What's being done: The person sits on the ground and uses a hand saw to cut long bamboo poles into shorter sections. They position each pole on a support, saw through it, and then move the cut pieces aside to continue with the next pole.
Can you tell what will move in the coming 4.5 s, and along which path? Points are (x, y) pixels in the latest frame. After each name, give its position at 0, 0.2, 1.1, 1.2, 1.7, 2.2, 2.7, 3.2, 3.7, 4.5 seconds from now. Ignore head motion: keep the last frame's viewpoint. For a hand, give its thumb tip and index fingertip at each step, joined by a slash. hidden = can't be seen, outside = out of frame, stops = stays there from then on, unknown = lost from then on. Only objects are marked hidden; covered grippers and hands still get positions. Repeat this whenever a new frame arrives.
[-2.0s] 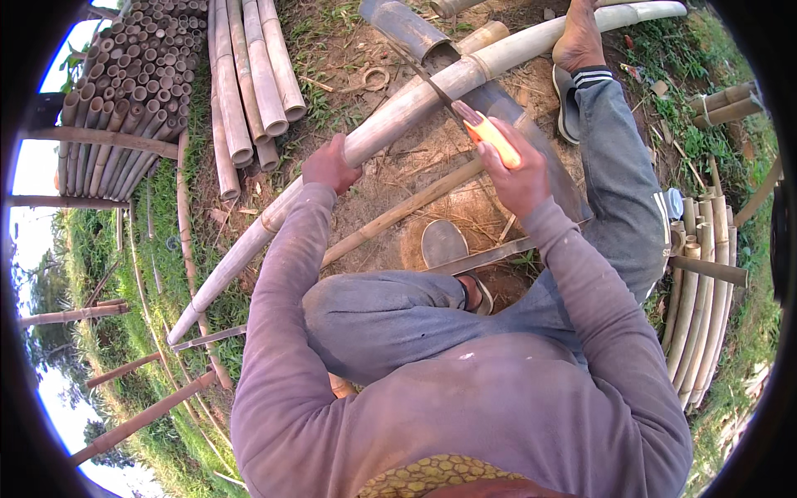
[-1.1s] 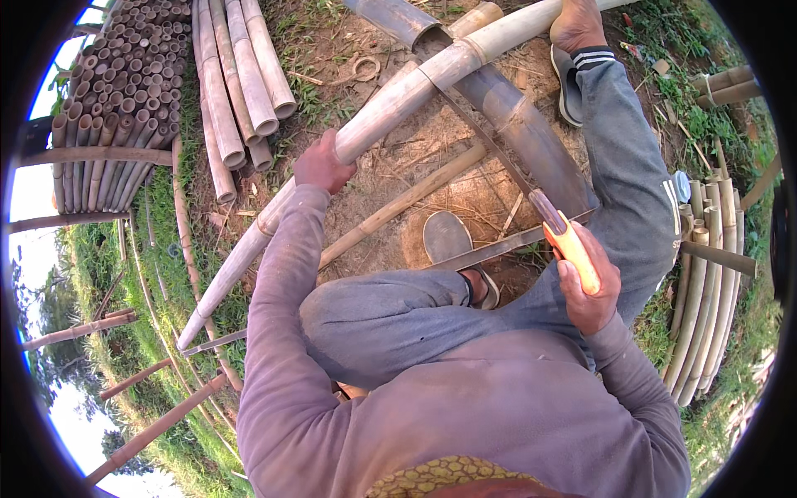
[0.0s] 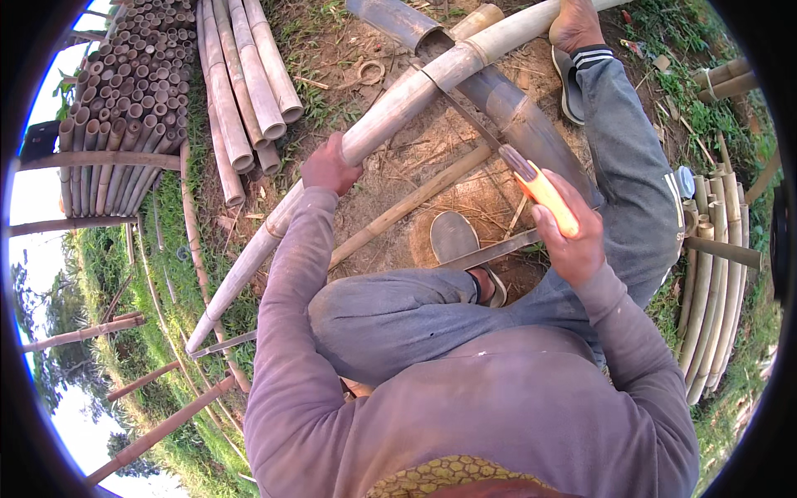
hand saw with orange handle: (493, 142) (466, 102) (510, 159) (509, 161) (513, 172) (509, 173) (507, 182) (480, 189) (482, 218) (482, 218)
long pale bamboo section: (314, 177) (318, 173) (313, 178) (315, 179) (312, 179) (310, 177) (296, 176) (337, 222) (333, 255) (304, 99)
left hand: (359, 165)/(341, 139) (363, 163)/(344, 138) (356, 164)/(339, 143) (357, 165)/(339, 145) (352, 163)/(335, 143) (351, 161)/(333, 140) (336, 160)/(317, 139) (409, 212)/(403, 173) (299, 203)/(251, 214) (271, 89)/(279, 93)
right hand: (534, 206)/(543, 168) (501, 151)/(507, 120) (550, 235)/(563, 198) (550, 232)/(564, 197) (550, 239)/(563, 201) (543, 234)/(562, 203) (544, 246)/(558, 235) (503, 264)/(516, 214) (558, 195)/(553, 152) (648, 194)/(649, 142)

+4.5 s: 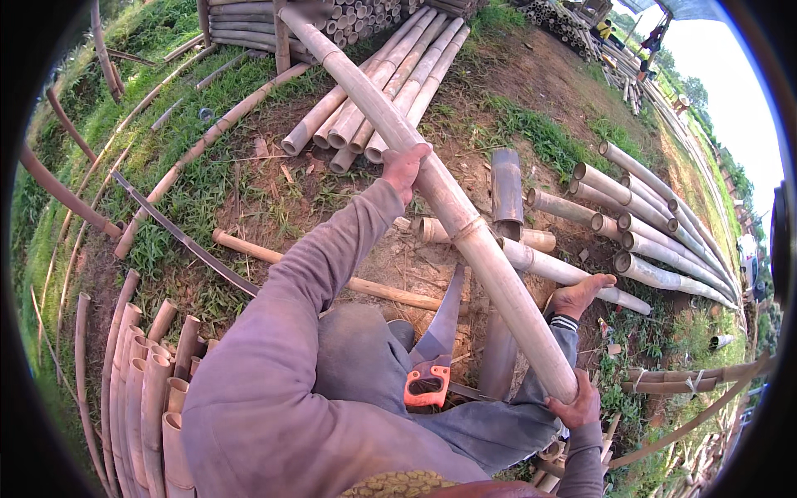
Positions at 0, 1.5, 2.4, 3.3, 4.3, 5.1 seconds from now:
long pale bamboo section: (430, 174) (463, 135) (435, 138) stops
pale bamboo pole: (573, 276) (573, 276) (579, 279) (425, 233) (426, 220) (425, 214)
split bamboo measuring strip: (349, 283) (349, 283) (349, 283) (349, 283) (325, 274) (355, 239)
left hand: (426, 146)/(419, 150) (462, 153)/(447, 153) (489, 266)/(509, 229) (247, 206)/(253, 169) (328, 279)/(334, 272) (393, 253)/(401, 240)
right hand: (550, 402)/(572, 375) (435, 207)/(443, 209) (424, 351)/(432, 344) (473, 339)/(479, 334) (479, 256)/(490, 235) (469, 276)/(477, 251)

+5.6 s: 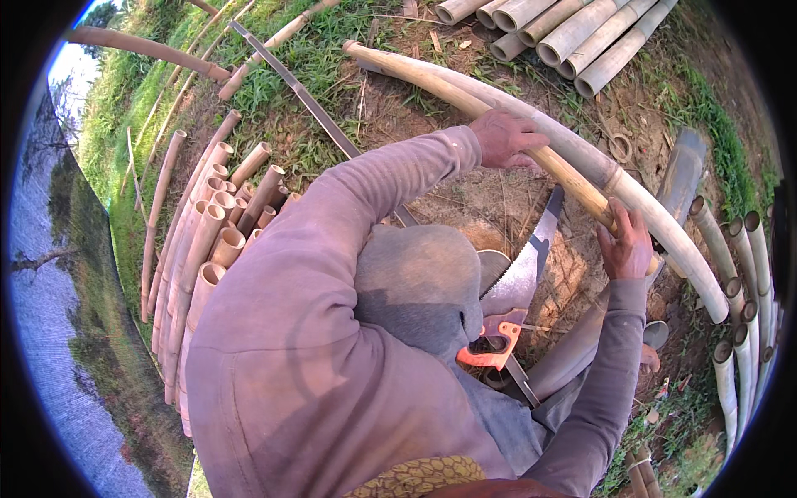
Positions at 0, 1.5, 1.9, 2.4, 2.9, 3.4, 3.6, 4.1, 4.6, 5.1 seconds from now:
hand saw with orange handle: (516, 289) (501, 273) (524, 300) (622, 284) (619, 279) (617, 282) (634, 254) (638, 251) (634, 258) (642, 271)
split bamboo measuring strip: (517, 134) (538, 127) (550, 127) (556, 130) (554, 129) (549, 127) (548, 126) (510, 155) (476, 196) (476, 196)
left hand: (531, 167)/(544, 144) (532, 134)/(542, 116) (534, 129)/(547, 112) (535, 128)/(545, 116) (533, 130)/(546, 116) (531, 131)/(545, 117) (531, 128)/(544, 115) (495, 161)/(512, 142) (561, 165)/(582, 138) (564, 172)/(578, 149)
right hand: (603, 230)/(613, 201) (480, 346)/(504, 347) (506, 377)/(520, 372) (586, 360)/(610, 351) (586, 355)/(609, 346) (587, 351)/(612, 342) (605, 330)/(629, 320) (611, 322)/(636, 313) (587, 336)/(621, 327) (605, 342)/(633, 340)

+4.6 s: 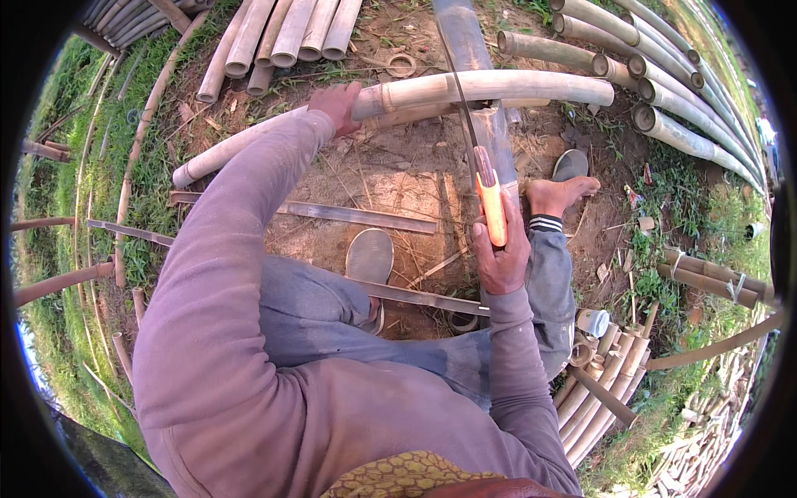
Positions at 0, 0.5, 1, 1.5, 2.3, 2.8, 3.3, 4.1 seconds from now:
hand saw with orange handle: (471, 131) (475, 132) (465, 88) (470, 87) (481, 144) (471, 104) (469, 137) (483, 170)
pale bamboo pole: (380, 100) (369, 103) (366, 103) (369, 105) (362, 104) (371, 102) (362, 107) (351, 108)
right hand: (477, 227)/(502, 192) (490, 218)/(515, 192) (480, 148)/(500, 125) (488, 148)/(508, 126) (498, 219)/(520, 197) (490, 157)/(508, 135) (487, 207)/(505, 189) (510, 251)/(519, 243)

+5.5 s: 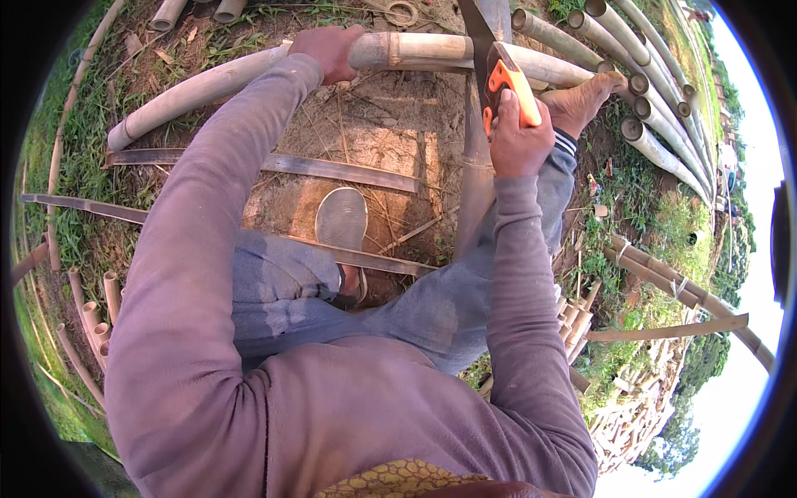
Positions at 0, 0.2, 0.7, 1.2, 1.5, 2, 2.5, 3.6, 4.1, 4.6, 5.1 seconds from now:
hand saw with orange handle: (489, 56) (490, 69) (483, 42) (490, 54) (496, 154) (485, 107) (488, 58) (488, 47) (491, 46) (518, 80) (564, 123)
left hand: (350, 75)/(354, 42) (348, 72)/(352, 40) (347, 70)/(354, 33) (349, 74)/(356, 37) (342, 73)/(346, 39) (346, 65)/(349, 31) (348, 70)/(351, 37) (349, 67)/(348, 36) (348, 68)/(350, 38) (348, 71)/(349, 40) (337, 70)/(339, 36)
right hand: (505, 105)/(510, 109) (503, 126)/(509, 124) (497, 86)/(504, 88) (502, 99)/(506, 101) (512, 225)/(519, 219) (506, 177)/(512, 174) (497, 111)/(504, 112) (494, 94)/(498, 99) (495, 86)/(499, 93) (493, 116)/(500, 121) (493, 145)/(500, 145)

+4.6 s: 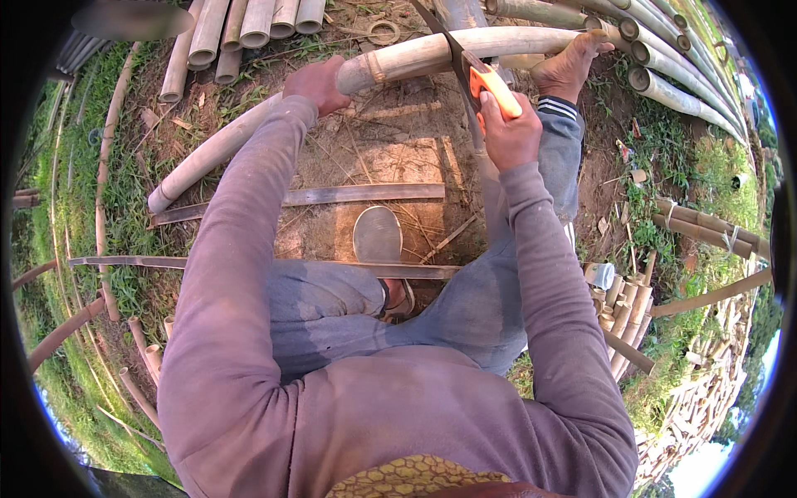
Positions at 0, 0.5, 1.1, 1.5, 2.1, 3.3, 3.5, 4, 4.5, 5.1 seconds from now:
hand saw with orange handle: (462, 60) (465, 82) (457, 53) (472, 96) (465, 123) (447, 168) stops
pale bamboo pole: (351, 76) (335, 78) (322, 80) (294, 88) (287, 81) (539, 340) (550, 354) (619, 408) (620, 378) hidden
left hand: (344, 101)/(336, 73) (334, 103)/(326, 71) (336, 96)/(326, 67) (329, 97)/(319, 67) (324, 90)/(314, 61) (524, 292)/(566, 299) (539, 351)/(571, 358) (444, 180)/(490, 155) (325, 180)/(344, 145) (332, 231)/(347, 175)
right hand: (483, 103)/(493, 106) (490, 131)/(499, 130) (478, 99)/(489, 100) (496, 150)/(506, 143) (483, 196)/(498, 180) (513, 408)/(548, 397) (520, 382)/(562, 375) (601, 420)/(625, 419) (577, 361)/(591, 364) (552, 140)/(558, 130)

